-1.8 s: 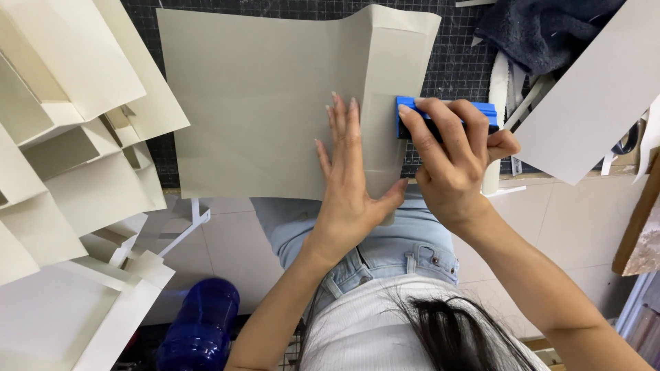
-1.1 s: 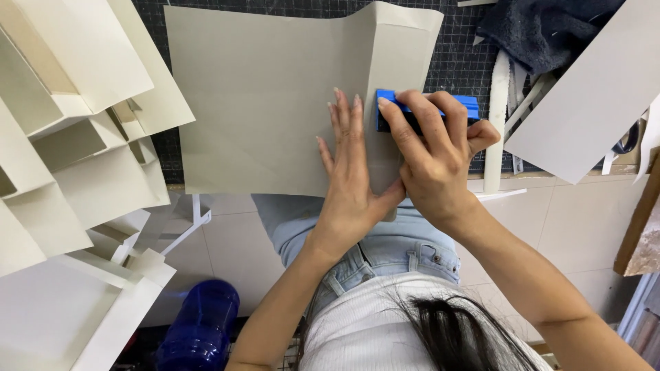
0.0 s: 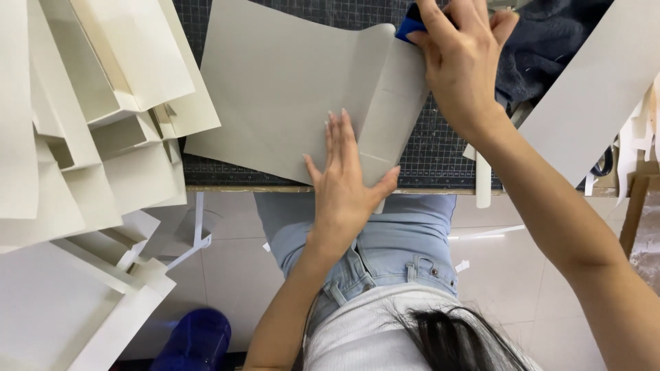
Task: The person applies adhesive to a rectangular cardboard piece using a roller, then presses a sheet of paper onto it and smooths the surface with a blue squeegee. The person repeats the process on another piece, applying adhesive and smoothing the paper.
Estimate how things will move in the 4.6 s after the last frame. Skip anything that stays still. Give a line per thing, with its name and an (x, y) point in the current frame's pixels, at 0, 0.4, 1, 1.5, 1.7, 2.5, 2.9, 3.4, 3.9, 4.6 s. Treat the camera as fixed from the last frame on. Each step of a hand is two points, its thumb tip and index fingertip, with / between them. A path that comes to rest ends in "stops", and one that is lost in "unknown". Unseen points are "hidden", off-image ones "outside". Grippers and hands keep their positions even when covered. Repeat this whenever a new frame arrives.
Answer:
cardboard box with attached grey paper sheet: (315, 95) (309, 86) (312, 92) (315, 92) (317, 95) (329, 101) (329, 101) (335, 84) (331, 83) (336, 93)
blue squeegee: (418, 26) (407, 35) (382, 86) (396, 72) (377, 111) (378, 135) (395, 143) (416, 142) (447, 13) (434, 6)
left hand: (399, 172)/(342, 113) (398, 173)/(342, 111) (400, 173)/(327, 115) (405, 174)/(319, 122) (410, 173)/(315, 123) (399, 198)/(293, 151) (394, 197)/(299, 154) (396, 187)/(380, 150) (394, 183)/(379, 155) (420, 64)/(407, 22)
right hand: (415, 24)/outside (405, 41)/(403, 4) (390, 72)/(385, 42) (386, 81)/(381, 54) (380, 107)/(368, 83) (380, 137)/(371, 105) (389, 155)/(381, 123) (421, 137)/(419, 115) (461, 3)/(457, 11) (437, 2)/outside

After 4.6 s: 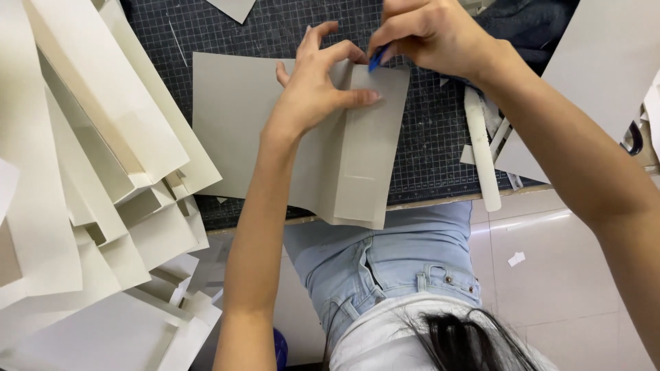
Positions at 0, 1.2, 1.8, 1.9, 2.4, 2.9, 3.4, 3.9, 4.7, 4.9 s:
cardboard box with attached grey paper sheet: (309, 144) (296, 138) (302, 144) (304, 143) (329, 161) (348, 162) (375, 141) (397, 172) (393, 160) (399, 157)
blue squeegee: (379, 56) (485, 73) (472, 113) (468, 115) (459, 120) (511, 122) (407, 108) (386, 125) (369, 118) (364, 112)
left hand: (381, 105)/(363, 69) (303, 173)/(295, 148) (386, 211)/(331, 158) (392, 209)/(338, 156) (442, 208)/(387, 160) (354, 120)/(405, 81) (353, 115)/(310, 82) (367, 146)/(327, 126) stops
right hand: (383, 50)/(375, 51) (474, 75)/(477, 46) (457, 125)/(466, 101) (457, 127)/(467, 103) (444, 135)/(450, 115) (502, 128)/(526, 98) (390, 130)/(401, 93) (367, 138)/(367, 112) (351, 131)/(348, 107) (352, 130)/(347, 104)

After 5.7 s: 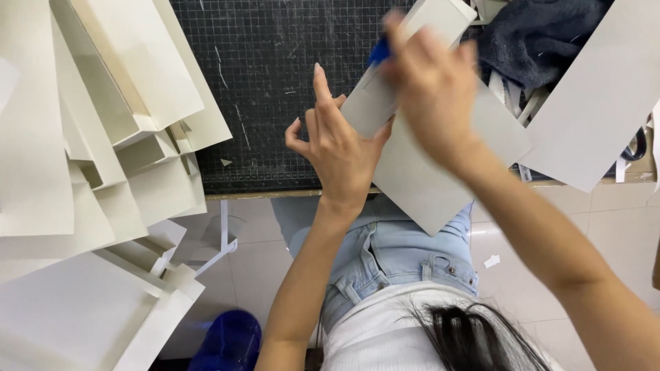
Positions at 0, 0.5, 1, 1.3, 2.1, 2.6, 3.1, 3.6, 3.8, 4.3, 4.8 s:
cardboard box with attached grey paper sheet: (418, 139) (441, 133) (449, 124) (452, 122) (449, 127) (384, 93) (225, 64) (253, 56) (253, 59) (245, 62) (260, 64)
blue squeegee: (382, 52) (381, 53) (465, 2) outside (575, 37) (543, 39) stops
left hand: (394, 108)/(323, 73) (394, 116)/(326, 73) (391, 122)/(326, 76) (390, 122)/(331, 72) (370, 157)/(340, 100) (304, 155)/(296, 153) (307, 179)/(305, 159) (307, 153)/(317, 170) (283, 152)/(310, 162) (305, 141)/(314, 153) (322, 138)/(313, 131)
right hand: (399, 51)/(400, 9) (395, 70)/(402, 21) (470, 4)/outside outside (584, 97)/(613, 64) (482, 157)/(469, 141) (401, 234)/(356, 183) outside outside outside outside

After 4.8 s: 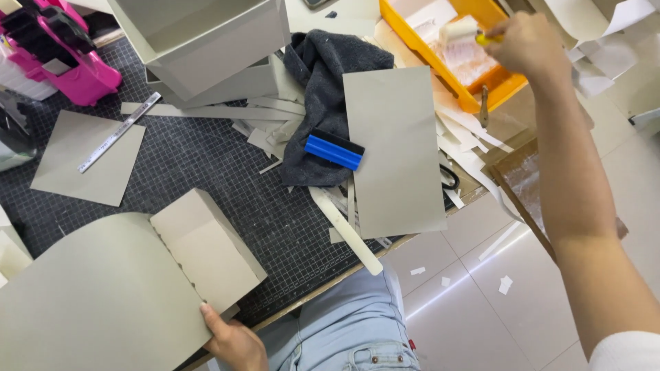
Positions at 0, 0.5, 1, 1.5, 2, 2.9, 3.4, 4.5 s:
cardboard box with attached grey paper sheet: (124, 286) (123, 291) (127, 288) (122, 319) (147, 320) (153, 313) (158, 308) (158, 303)
glue roller with yellow handle: (482, 38) (473, 17) (476, 11) (460, 43) (345, 158) (93, 300) (199, 298) (228, 261)
left hand: (204, 311)/(206, 302) (205, 310)/(215, 298) (199, 308)/(233, 300) (203, 322)/(219, 302) (216, 297)/(223, 281) (231, 296)/(241, 273) stops
right hand: (487, 47)/(492, 37) (492, 26)/(487, 17) (493, 27)/(491, 21) (480, 30)/(497, 23) (382, 180)/(377, 146) (192, 266)/(169, 249) (254, 280)/(233, 257) (278, 254)/(259, 231)

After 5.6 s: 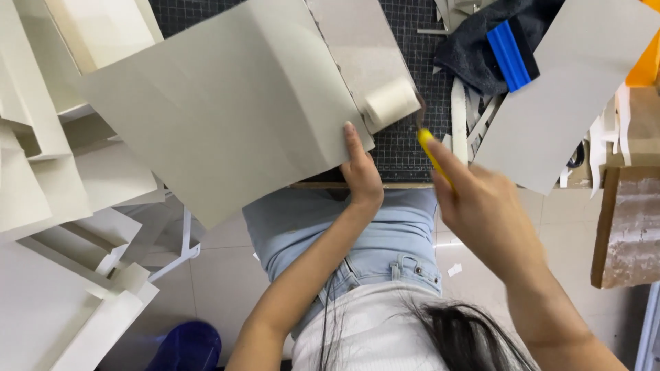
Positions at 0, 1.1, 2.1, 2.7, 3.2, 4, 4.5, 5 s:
glue roller with yellow handle: (424, 134) (425, 157) (437, 159) (356, 2) (418, 115) (444, 152) outside (475, 141)
right hand: (435, 172)/(425, 132) (435, 191)/(430, 149) (453, 194)/(441, 157) (381, 28)/outside (440, 149)/(422, 119) (466, 185)/(451, 153) outside (502, 169)/(490, 144)

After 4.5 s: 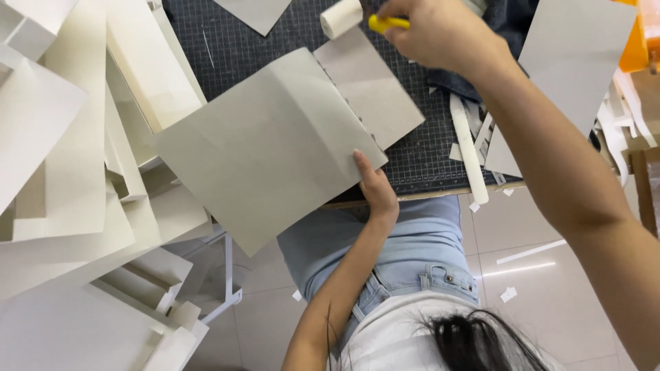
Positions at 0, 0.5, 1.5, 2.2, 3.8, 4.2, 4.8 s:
cardboard box with attached grey paper sheet: (289, 139) (282, 140) (280, 136) (287, 136) (283, 128) (280, 112) (299, 113)
glue roller with yellow handle: (374, 23) (479, 142) (477, 140) (352, 39) hidden (624, 55) (626, 27)
left hand: (355, 155)/(363, 139) (353, 161)/(357, 149) (353, 157)/(355, 146) (357, 152)/(364, 140) (354, 148)/(360, 144) (308, 168)/(327, 154) (394, 201)/(381, 167)
right hand: (390, 32)/(385, 16) (506, 167)/(491, 146) (499, 168)/(486, 146) (380, 62)/(366, 46) unknown

